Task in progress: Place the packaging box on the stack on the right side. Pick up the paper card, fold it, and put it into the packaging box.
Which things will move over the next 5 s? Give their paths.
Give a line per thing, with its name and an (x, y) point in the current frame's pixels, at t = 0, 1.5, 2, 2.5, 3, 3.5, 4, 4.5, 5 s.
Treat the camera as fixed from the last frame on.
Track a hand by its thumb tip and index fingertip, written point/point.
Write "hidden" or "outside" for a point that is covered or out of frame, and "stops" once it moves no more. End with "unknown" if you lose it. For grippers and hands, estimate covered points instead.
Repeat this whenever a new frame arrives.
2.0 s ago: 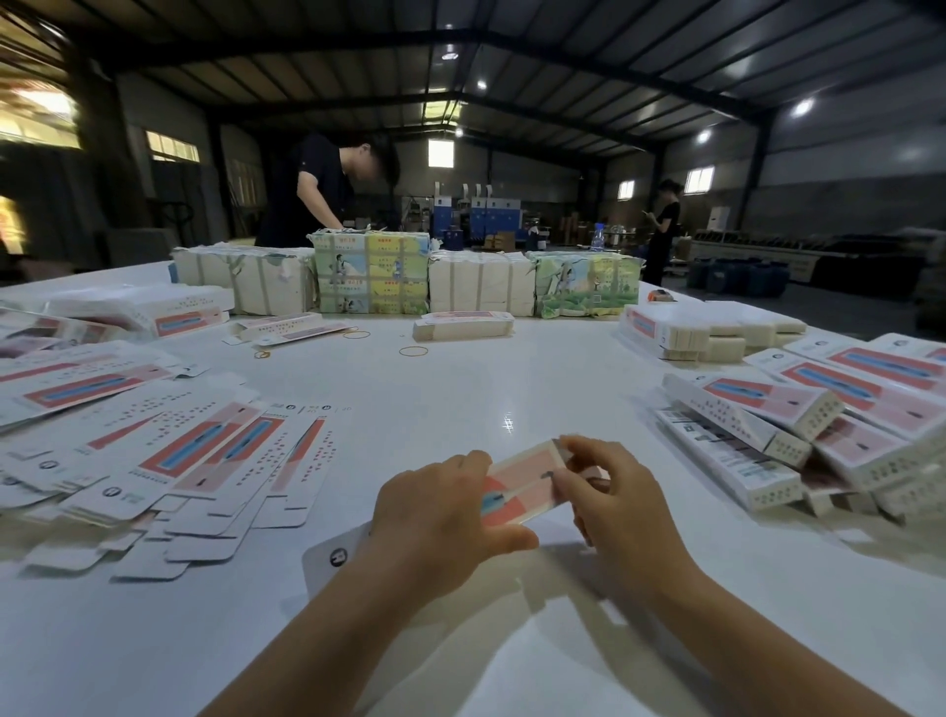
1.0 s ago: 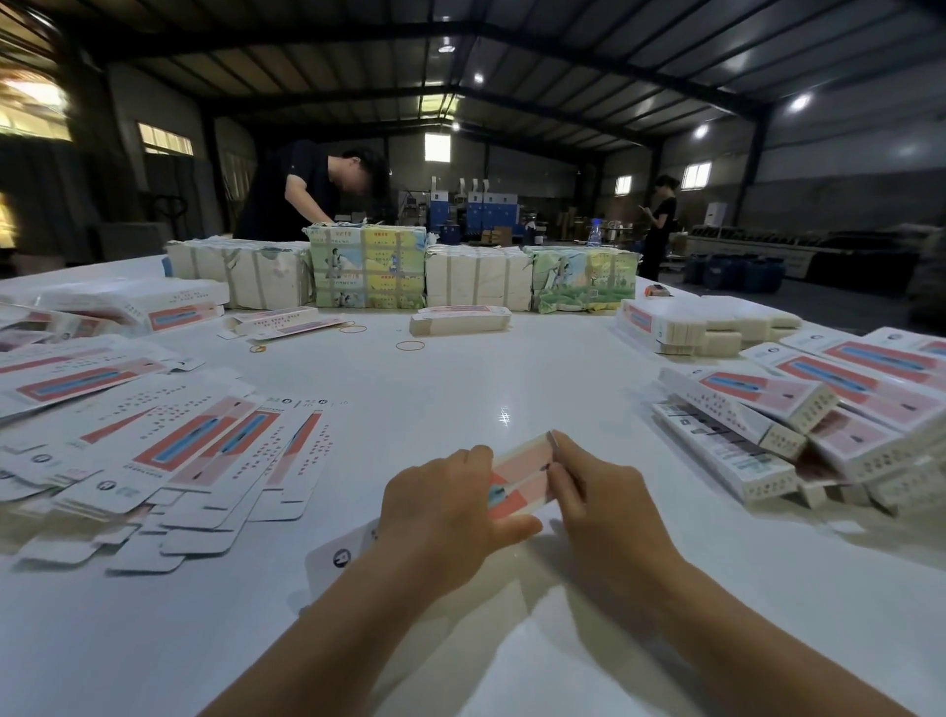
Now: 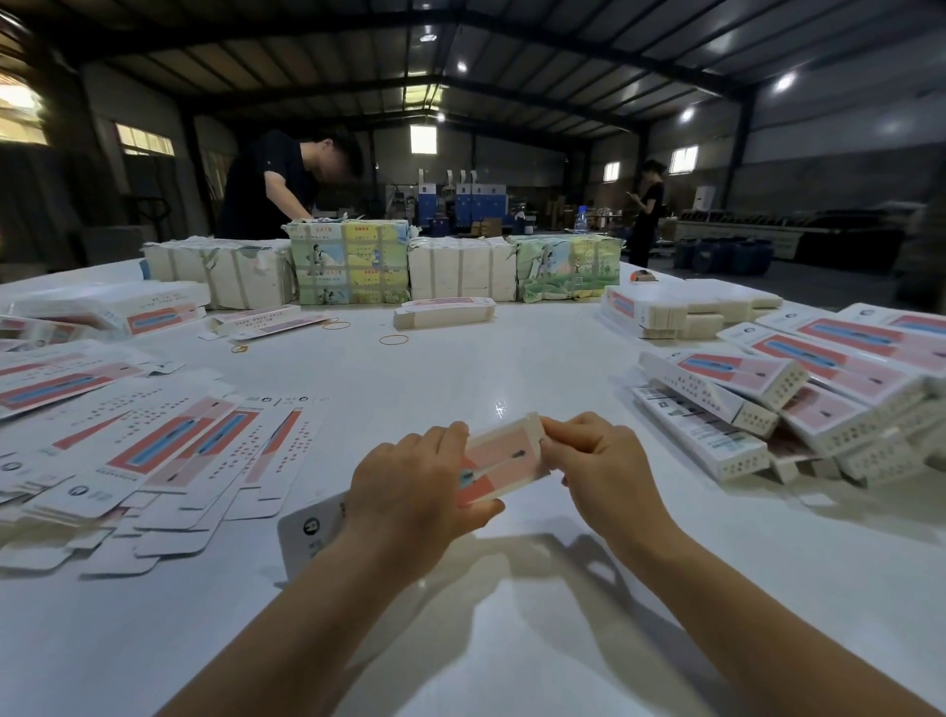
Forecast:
pink and white packaging box: (426, 485) (424, 508) (755, 411) outside hidden hidden hidden hidden hidden
pink and white packaging box: (154, 446) (154, 446) (154, 446) (154, 446) (154, 446) (148, 439) (140, 432) (148, 385) (462, 494)
left hand: (512, 488)/(474, 411) (465, 532)/(464, 467) unknown
right hand: (538, 427)/(519, 420) (496, 526)/(463, 441) unknown

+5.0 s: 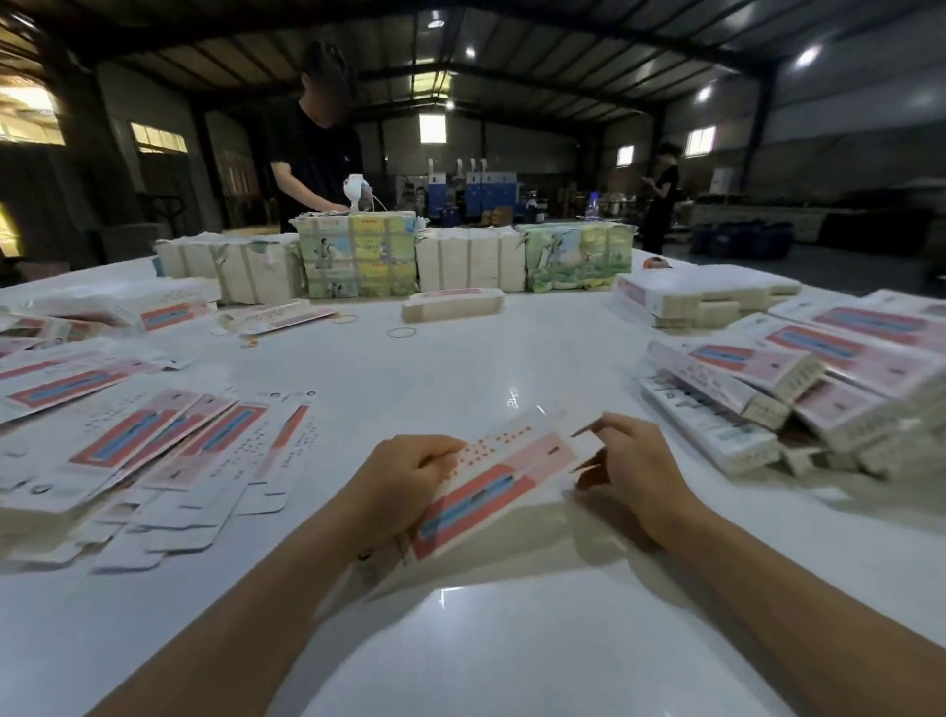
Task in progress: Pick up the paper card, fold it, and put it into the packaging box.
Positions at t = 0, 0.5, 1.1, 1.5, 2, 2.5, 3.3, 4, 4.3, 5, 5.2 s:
pink and white packaging box: (466, 491) (448, 491) (456, 468) (450, 449) (460, 481) (478, 483) (470, 487) (463, 488) (462, 492) stops
left hand: (459, 447)/(479, 464) (540, 527)/(495, 410) (507, 499)/(484, 420) (500, 468)/(467, 414) (513, 501)/(488, 447) (530, 494)/(493, 444) (525, 491)/(490, 444) (531, 485)/(496, 412) (531, 488)/(496, 417) (525, 477)/(487, 426) (526, 486)/(489, 429)
right hand: (594, 438)/(569, 441) (548, 461)/(530, 450) (567, 443)/(547, 436) (579, 425)/(558, 395) (551, 458)/(557, 379) (549, 450)/(529, 429) (540, 432)/(533, 454) (568, 412)/(559, 401) (571, 423)/(558, 403) (558, 425)/(535, 409) (557, 433)/(545, 422)

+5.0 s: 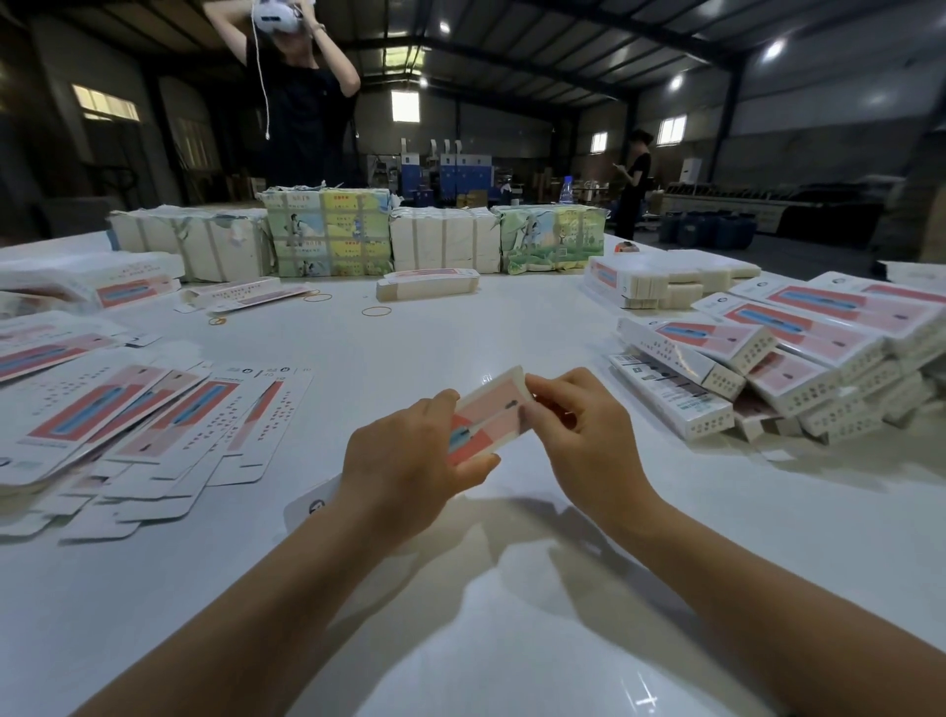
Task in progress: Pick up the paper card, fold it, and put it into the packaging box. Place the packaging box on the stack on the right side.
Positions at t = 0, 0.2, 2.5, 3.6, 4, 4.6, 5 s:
pink and white packaging box: (429, 451) (431, 454) (860, 296) stops
pink and white packaging box: (77, 411) (77, 411) hidden (36, 397) (298, 381) (447, 419) (425, 432)
left hand: (498, 443)/(462, 396) (498, 452)/(463, 398) (453, 477)/(454, 459) (129, 399)/(67, 393) (328, 350)/(337, 333) (496, 480)/(464, 360) (484, 485)/(460, 366)
right hand: (529, 392)/(507, 378) (528, 401)/(517, 390) (826, 223)/(820, 203) (495, 462)/(481, 451) (489, 404)/(480, 391) (524, 378)/(493, 388) (517, 404)/(503, 382)

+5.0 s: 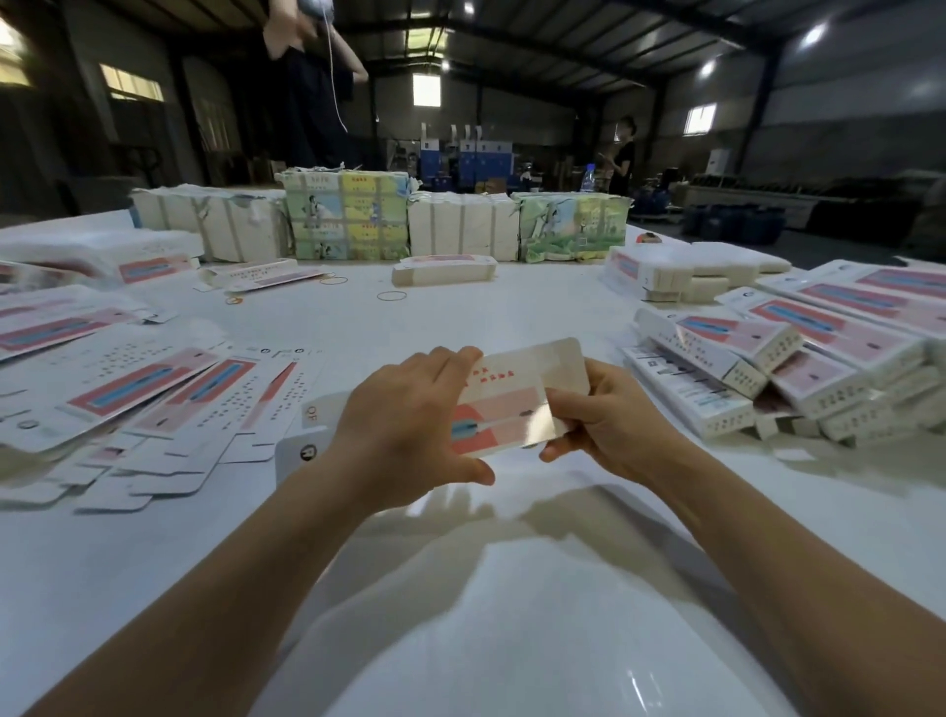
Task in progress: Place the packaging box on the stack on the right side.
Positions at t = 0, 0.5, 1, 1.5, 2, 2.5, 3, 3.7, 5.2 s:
left hand: (497, 475)/(477, 353) (500, 485)/(475, 363) (498, 469)/(476, 371) (481, 451)/(442, 394) (464, 450)/(426, 404) (478, 451)/(447, 401) (492, 455)/(465, 381) (501, 450)/(470, 379) (468, 466)/(448, 387)
right hand: (534, 394)/(520, 370) (540, 406)/(523, 387) (545, 418)/(529, 408) (556, 377)/(543, 380) (551, 389)/(533, 387) (530, 395)/(509, 372) (533, 404)/(515, 394) (534, 387)/(525, 375) (538, 375)/(535, 392)

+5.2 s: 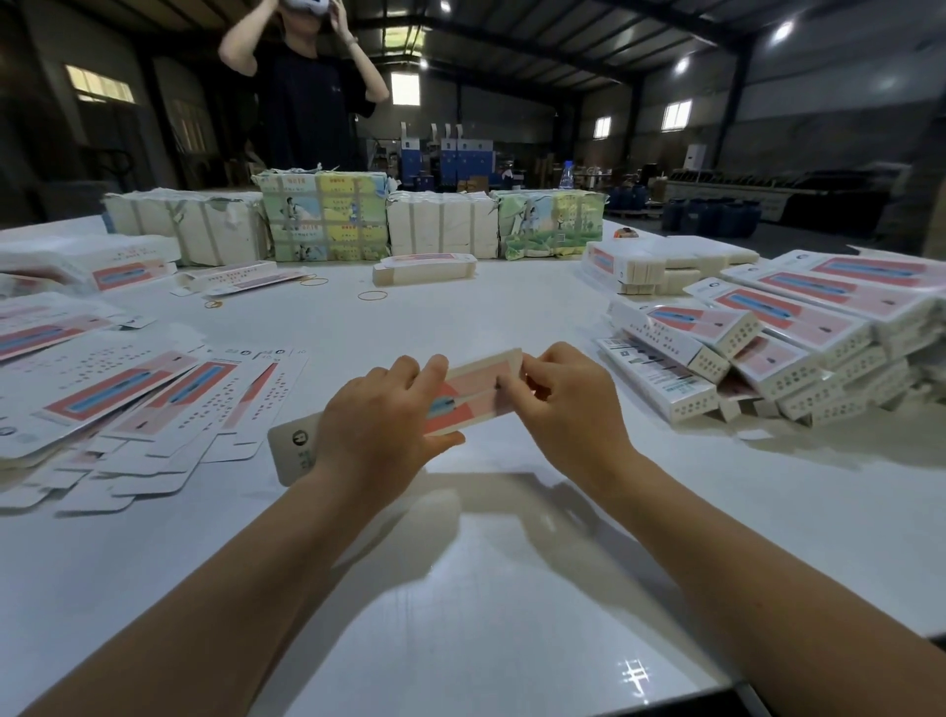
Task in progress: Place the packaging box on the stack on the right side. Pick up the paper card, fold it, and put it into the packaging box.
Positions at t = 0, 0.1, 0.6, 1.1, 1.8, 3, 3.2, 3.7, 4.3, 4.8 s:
pink and white packaging box: (406, 414) (408, 420) (400, 410) (400, 419) (580, 253) (729, 294) stops
pink and white packaging box: (96, 390) (96, 390) (96, 390) (96, 390) (96, 390) (96, 390) (96, 390) (105, 378) (441, 381) (423, 408)
left hand: (447, 455)/(426, 379) (452, 466)/(429, 389) (455, 433)/(424, 365) (458, 448)/(438, 372) (413, 409)/(376, 381) (423, 427)/(411, 413) (295, 354)/(290, 351) (115, 367)/(110, 371) (431, 391)/(488, 345) (470, 448)/(450, 347)
right hand: (511, 364)/(509, 381) (512, 372)/(513, 389) (504, 372)/(487, 358) (473, 437)/(461, 345) (609, 282)/(611, 251) (473, 420)/(463, 422) (475, 425)/(466, 424) (473, 431)/(463, 429) (482, 417)/(473, 409) (499, 384)/(478, 385)

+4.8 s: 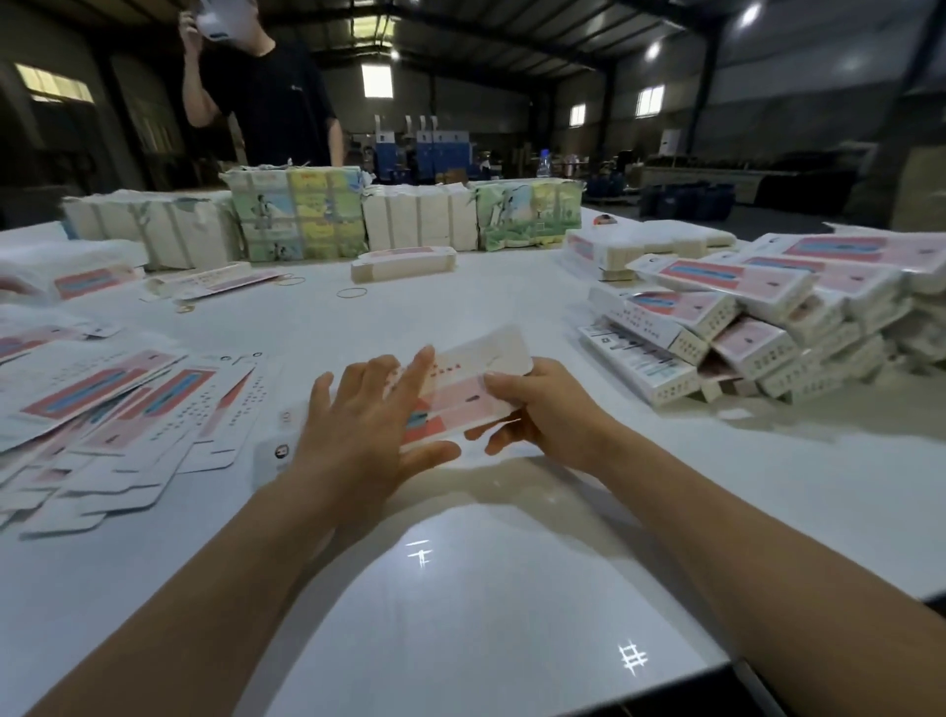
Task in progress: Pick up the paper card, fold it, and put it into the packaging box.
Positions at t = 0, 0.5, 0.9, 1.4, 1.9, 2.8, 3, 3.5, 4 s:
pink and white packaging box: (406, 405) (394, 396) (387, 395) (383, 391) (383, 404) (378, 394) (381, 396) (386, 407) (388, 411)
left hand: (455, 443)/(430, 342) (462, 440)/(406, 342) (444, 442)/(397, 344) (439, 422)/(397, 351) (438, 442)/(401, 370) (432, 420)/(401, 342) (433, 423)/(407, 344) (453, 423)/(420, 344) (452, 429)/(421, 344)
right hand: (482, 377)/(461, 379) (488, 385)/(455, 369) (485, 395)/(463, 383) (490, 387)/(482, 388) (469, 407)/(466, 401) (476, 374)/(461, 352) (477, 381)/(461, 377) (487, 378)/(494, 302) (469, 387)/(484, 353)

